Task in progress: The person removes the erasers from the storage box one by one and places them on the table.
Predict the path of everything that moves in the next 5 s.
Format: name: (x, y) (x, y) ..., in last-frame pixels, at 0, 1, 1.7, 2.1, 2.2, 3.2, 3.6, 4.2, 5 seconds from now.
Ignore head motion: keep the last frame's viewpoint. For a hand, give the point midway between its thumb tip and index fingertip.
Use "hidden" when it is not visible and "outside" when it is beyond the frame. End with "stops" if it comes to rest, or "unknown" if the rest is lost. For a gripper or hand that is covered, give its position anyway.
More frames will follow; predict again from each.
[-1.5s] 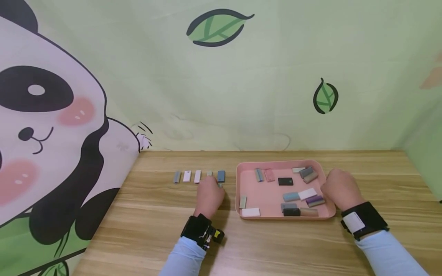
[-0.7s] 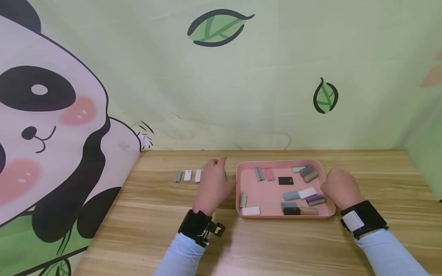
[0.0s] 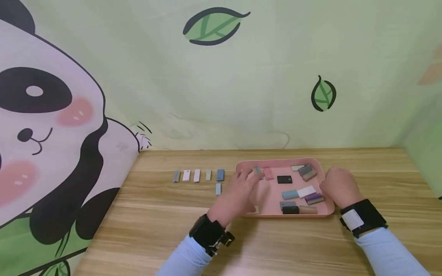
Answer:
white eraser: (256, 210) (256, 210) (254, 197) (253, 190) (249, 185) (206, 186) stops
left hand: (254, 187) (255, 199) (254, 201) (251, 188) (248, 183) (206, 179) (207, 181) (210, 178) (253, 195)

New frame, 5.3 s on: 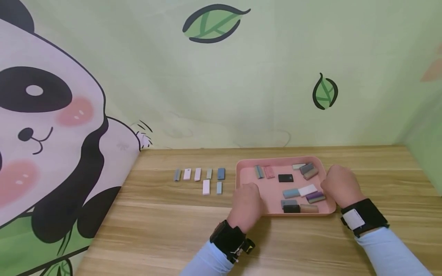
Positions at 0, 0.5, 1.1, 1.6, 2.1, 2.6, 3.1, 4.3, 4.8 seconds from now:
pale green eraser: hidden hidden hidden (241, 182) (204, 170) (194, 183) (196, 185) stops
left hand: (252, 192) (251, 191) (251, 193) (237, 181) (205, 167) (197, 178) (196, 183) (254, 168) (260, 170)

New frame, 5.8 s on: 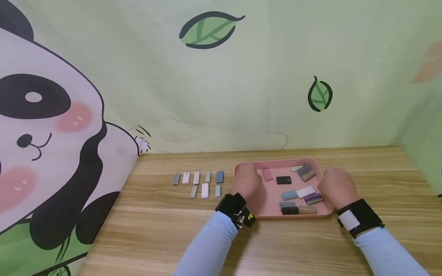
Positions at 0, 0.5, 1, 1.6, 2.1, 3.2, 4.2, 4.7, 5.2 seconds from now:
gray-teal eraser: hidden (240, 166) (199, 163) (181, 184) (183, 187) hidden (183, 190) stops
left hand: (252, 174) (237, 165) (200, 162) (184, 181) (184, 185) (203, 153) (264, 170) stops

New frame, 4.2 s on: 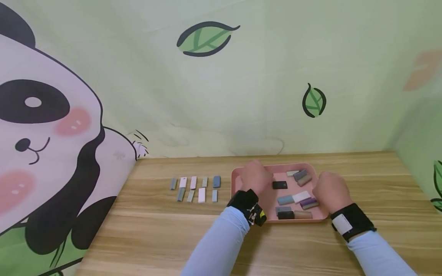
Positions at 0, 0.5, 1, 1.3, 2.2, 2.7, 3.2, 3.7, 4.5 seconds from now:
pink eraser: hidden hidden hidden hidden (177, 177) (169, 189) (171, 191) (170, 193) (169, 195)
left hand: (260, 174) (261, 175) (258, 174) (245, 173) (179, 173) (172, 186) (174, 189) (176, 183) (220, 174)

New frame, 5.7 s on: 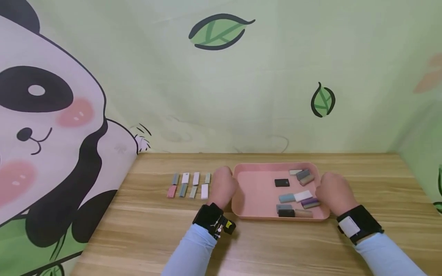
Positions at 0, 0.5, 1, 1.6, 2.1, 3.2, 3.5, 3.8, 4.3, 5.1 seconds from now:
black eraser: (282, 182) (282, 182) (282, 182) (278, 184) (295, 167) (330, 173) stops
right hand: (309, 187) (284, 171) (268, 179) (269, 184) (283, 168) (319, 174) (318, 171) (310, 160) (277, 184) (270, 191)

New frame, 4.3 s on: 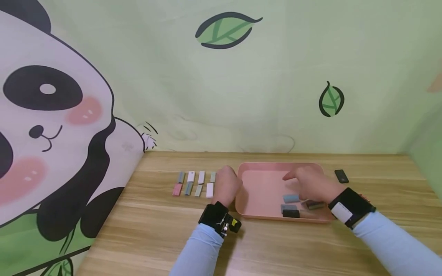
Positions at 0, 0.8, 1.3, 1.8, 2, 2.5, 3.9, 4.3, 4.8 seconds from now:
large light blue eraser: (291, 198) (287, 195) (285, 189) (290, 184) (297, 174) (335, 159) (354, 171) stops
right hand: (284, 184) (277, 190) (276, 188) (278, 184) (285, 174) (320, 159) (340, 168) (331, 158) (287, 181)

